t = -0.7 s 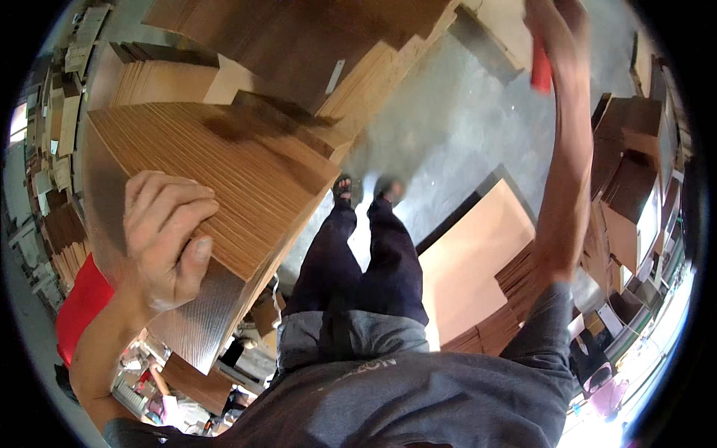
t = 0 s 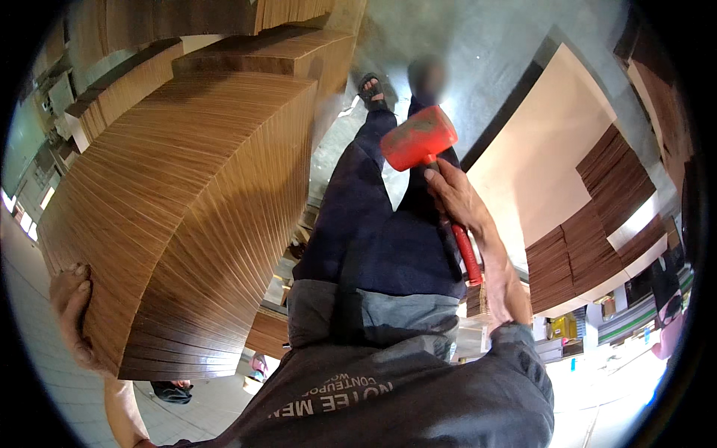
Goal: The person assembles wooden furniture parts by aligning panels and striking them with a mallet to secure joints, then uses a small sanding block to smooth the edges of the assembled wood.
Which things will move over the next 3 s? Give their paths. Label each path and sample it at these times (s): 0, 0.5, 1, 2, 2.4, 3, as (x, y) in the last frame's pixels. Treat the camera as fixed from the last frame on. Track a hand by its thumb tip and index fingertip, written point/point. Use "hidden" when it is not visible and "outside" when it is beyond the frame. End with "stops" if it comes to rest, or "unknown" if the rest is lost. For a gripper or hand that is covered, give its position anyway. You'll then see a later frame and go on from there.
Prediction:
red rubber mallet: (428, 157) (337, 33) (319, 29) (339, 25) (350, 41) (394, 141)
left hand: (132, 337)/(87, 294) (119, 325)/(81, 286) (117, 331)/(83, 287) (113, 326)/(85, 290) (115, 333)/(85, 291) (123, 362)/(102, 304)
right hand: (430, 170)/(431, 176) (345, 41)/(358, 50) (331, 39)/(358, 47) (341, 36)/(366, 46) (362, 51)/(382, 67) (385, 134)/(378, 138)

